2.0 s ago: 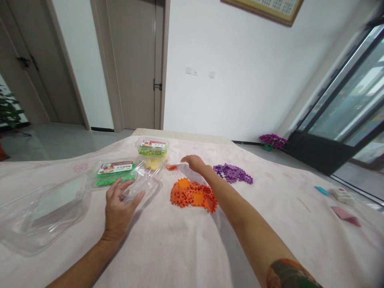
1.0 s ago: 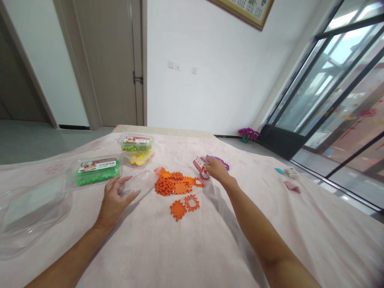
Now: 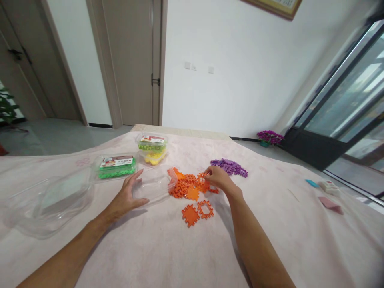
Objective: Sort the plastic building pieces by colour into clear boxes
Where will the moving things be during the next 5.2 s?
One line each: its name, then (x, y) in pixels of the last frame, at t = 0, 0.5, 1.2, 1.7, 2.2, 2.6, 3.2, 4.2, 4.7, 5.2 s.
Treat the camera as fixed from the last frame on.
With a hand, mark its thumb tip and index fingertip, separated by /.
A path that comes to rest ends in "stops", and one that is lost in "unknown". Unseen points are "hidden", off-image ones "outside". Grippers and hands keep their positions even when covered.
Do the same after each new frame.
orange square frame piece: (202, 182) (163, 180) (146, 188) stops
light orange square tile: (193, 193) (193, 193) (193, 193) (198, 187) (169, 183) (158, 181) (158, 181) (158, 181) hidden hidden
dark orange square tile: (190, 215) (190, 215) (190, 215) (190, 215) (190, 215) (190, 215) (185, 213) (193, 188) (161, 180) (161, 180)
orange square frame piece: (205, 210) (205, 210) (205, 210) (205, 210) (205, 210) (205, 210) (205, 210) (199, 189) hidden hidden
left hand: (148, 197)/(142, 171) (151, 201)/(147, 172) (151, 194)/(146, 176) stops
right hand: (207, 178)/(206, 177) (166, 174)/(167, 173) (201, 187)/(200, 180) (202, 182)/(200, 181) (170, 175)/(168, 173) (188, 190)/(187, 186) (188, 207)/(186, 203) (196, 189)/(196, 186) (173, 167)/(173, 163) (204, 193)/(200, 186)

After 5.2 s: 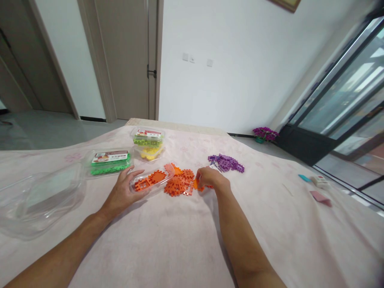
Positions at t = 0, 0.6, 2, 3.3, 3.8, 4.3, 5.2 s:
clear lid with label: (213, 168) (213, 168) (200, 170) (193, 171) (188, 168) (193, 169) (197, 170)
light orange square tile: (198, 184) (208, 183) (195, 163) (148, 176) stops
left hand: (148, 189)/(143, 172) (148, 189)/(143, 173) (148, 188)/(143, 172) (147, 189)/(139, 165) (149, 189)/(147, 181) (149, 188)/(146, 178) unknown
right hand: (202, 189)/(198, 181) (211, 185)/(207, 177) (198, 168)/(198, 166) (161, 173)/(161, 166) (188, 167)/(186, 162) (194, 169)/(191, 164) (186, 158)/(185, 156)

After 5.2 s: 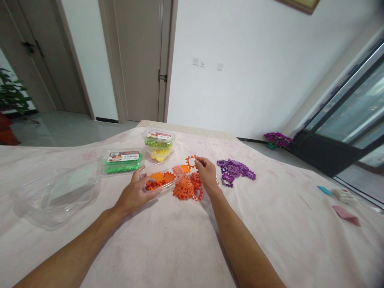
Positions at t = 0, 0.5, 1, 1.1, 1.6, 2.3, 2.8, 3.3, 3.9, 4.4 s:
light orange square tile: (157, 177) (157, 177) (160, 181) (160, 181) (159, 183) (163, 179) (158, 185) hidden hidden hidden
orange square frame piece: (192, 162) (175, 173) hidden hidden hidden hidden hidden hidden hidden hidden
bunch of orange building pieces: hidden hidden hidden hidden hidden hidden (182, 194) (181, 194) (175, 184) (168, 178)
right hand: (195, 161)/(194, 159) (179, 169)/(176, 166) (166, 185)/(165, 177) (166, 185)/(164, 178) (175, 181)/(162, 178) (175, 180)/(167, 178) (181, 176)/(170, 174) (186, 203)/(178, 193) (181, 182)/(178, 184) (178, 176)/(172, 170)

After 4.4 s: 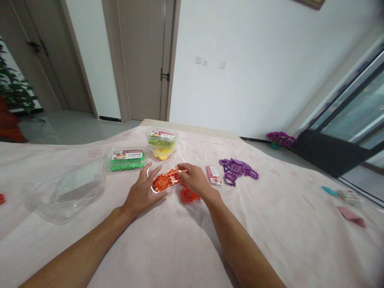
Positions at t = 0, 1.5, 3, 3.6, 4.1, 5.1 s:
orange lattice piece: (189, 194) (182, 171) (173, 173) (173, 173) (173, 173) hidden
orange toothed piece: hidden (200, 193) (198, 193) (195, 187) (198, 181) (165, 184)
right hand: (181, 175)/(175, 169) (189, 168)/(189, 175) (201, 195)/(198, 182) (199, 188)/(197, 182) (203, 180)/(202, 176) (170, 186)/(168, 184)

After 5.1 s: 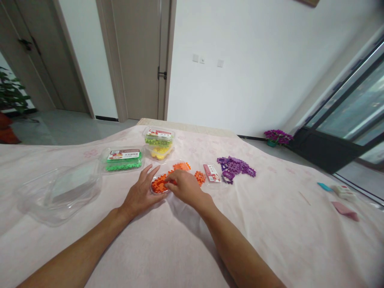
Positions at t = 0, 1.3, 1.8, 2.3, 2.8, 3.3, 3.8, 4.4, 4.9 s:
clear plastic box: (164, 184) (168, 178) stops
small bunch of orange pieces: (200, 178) (196, 179) (197, 183) (195, 184) (199, 176) (180, 176) hidden hidden hidden
left hand: (165, 193)/(160, 168) (161, 189)/(163, 175) (162, 189)/(162, 178) (161, 189)/(162, 178) (161, 188)/(161, 180) (162, 189)/(161, 183) stops
right hand: (167, 185)/(165, 183) (199, 181)/(197, 177) (200, 185)/(199, 177) (198, 184)/(196, 177) (200, 179)/(200, 174) (189, 167)/(188, 161) (176, 180)/(174, 173) (173, 177)/(170, 172) (177, 175)/(175, 170)

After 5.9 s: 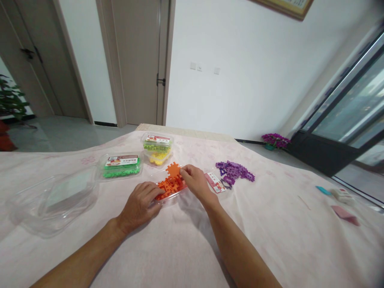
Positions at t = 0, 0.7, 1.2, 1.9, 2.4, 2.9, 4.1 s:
clear plastic box: (170, 189) (169, 187) (165, 182) (159, 181) (166, 186) (166, 187) (164, 182)
orange square tile: (173, 170) (178, 175) (182, 184) (180, 185) (185, 166) (162, 187) (159, 182)
left hand: (160, 201)/(164, 194) (160, 200)/(165, 193) (154, 193)/(156, 188) (155, 189)/(147, 169) (162, 197)/(155, 172) (163, 199)/(160, 176) (158, 194)/(160, 176)
right hand: (182, 171)/(180, 176) (180, 177)/(178, 173) (188, 171)/(184, 170) (183, 186)/(187, 178) (189, 164)/(190, 161) (172, 185)/(166, 184) (182, 177)/(182, 168)

